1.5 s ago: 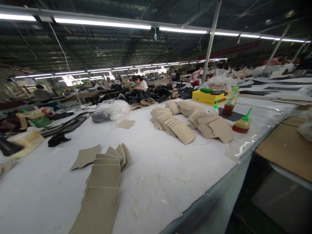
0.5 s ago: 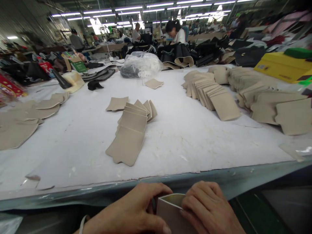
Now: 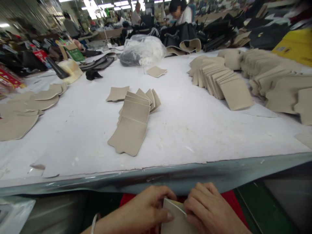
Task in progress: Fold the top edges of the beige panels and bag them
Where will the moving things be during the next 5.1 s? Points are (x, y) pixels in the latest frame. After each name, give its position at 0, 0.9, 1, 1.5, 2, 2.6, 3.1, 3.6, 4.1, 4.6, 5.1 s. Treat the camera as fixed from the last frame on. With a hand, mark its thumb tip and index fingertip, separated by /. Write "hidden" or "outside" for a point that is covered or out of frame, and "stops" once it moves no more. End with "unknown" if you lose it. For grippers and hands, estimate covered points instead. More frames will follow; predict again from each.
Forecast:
beige panel with tab: (175, 222) (184, 229) (184, 230) (189, 231) (196, 232) (204, 232) (207, 229) (198, 221) (192, 222) (194, 225) (194, 227)
left hand: (170, 218)/(176, 207) (166, 220)/(181, 228) (165, 219)/(180, 227) (185, 213)/(183, 228) (183, 214)/(192, 228) (191, 218)/(194, 231) (200, 217)/(200, 232) (183, 208)/(183, 221) (177, 214)/(181, 219) (186, 210)/(178, 219) (187, 211)/(178, 221)
right hand: (187, 200)/(189, 213) (188, 212)/(185, 216) (187, 211)/(187, 219) (191, 214)/(189, 216) (198, 221)/(202, 224) (207, 230)/(212, 224) (210, 224)/(217, 224) (208, 222)/(214, 221) (197, 218)/(191, 219) (187, 213)/(201, 228) (189, 209)/(202, 228)

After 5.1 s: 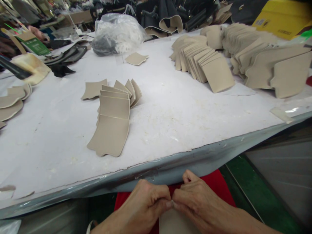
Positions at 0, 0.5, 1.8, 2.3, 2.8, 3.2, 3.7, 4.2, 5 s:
beige panel with tab: (175, 222) (177, 222) hidden hidden (225, 77) stops
beige panel with tab: (109, 135) (109, 135) (109, 135) (113, 136) (110, 144) (156, 169) (162, 198) (156, 211) (158, 207)
left hand: (172, 204)/(163, 216) (171, 208)/(166, 202) unknown
right hand: (174, 201)/(187, 217) (173, 200)/(176, 211) unknown

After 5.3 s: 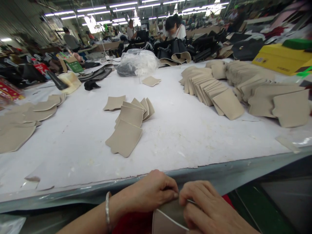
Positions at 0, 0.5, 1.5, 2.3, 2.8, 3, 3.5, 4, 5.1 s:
beige panel with tab: (171, 220) (174, 211) (174, 233) outside outside outside outside outside outside
left hand: (174, 194)/(176, 206) (172, 225)/(170, 203) (165, 212)/(160, 226) (176, 214)/(177, 227) (181, 214)/(181, 229) (181, 213)/(183, 227) (183, 211)/(181, 225) (187, 213)/(190, 228) (183, 209)/(187, 222)

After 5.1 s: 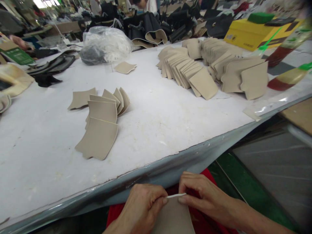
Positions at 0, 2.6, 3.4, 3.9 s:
beige panel with tab: (175, 217) (207, 84) stops
beige panel with tab: (98, 138) (116, 152) (152, 201) (146, 209)
left hand: (166, 198)/(170, 210) (94, 151)/(112, 139) (141, 193)/(146, 200) (144, 195)/(148, 198)

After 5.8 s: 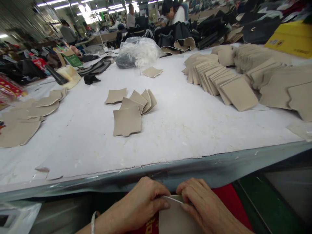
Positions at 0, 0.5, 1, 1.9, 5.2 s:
beige panel with tab: (175, 217) (175, 219) (179, 222) (191, 223) (277, 127)
left hand: (168, 207)/(166, 217) (166, 208)/(172, 215) (178, 204)/(180, 215) (183, 203)/(189, 213) unknown
right hand: (186, 200)/(185, 209) (185, 198)/(185, 209) (187, 199)/(185, 210) (189, 208)/(195, 212) outside

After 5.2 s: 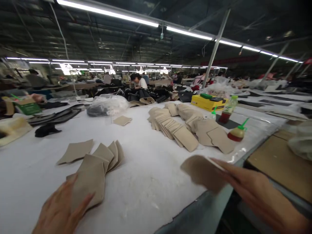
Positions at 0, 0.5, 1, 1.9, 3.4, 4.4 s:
beige panel with tab: (205, 172) (188, 138) (189, 143) stops
beige panel with tab: hidden hidden (149, 233) outside outside outside
right hand: (221, 161)/(210, 149) (187, 147)/(187, 138) (156, 221)/(163, 226) outside unknown

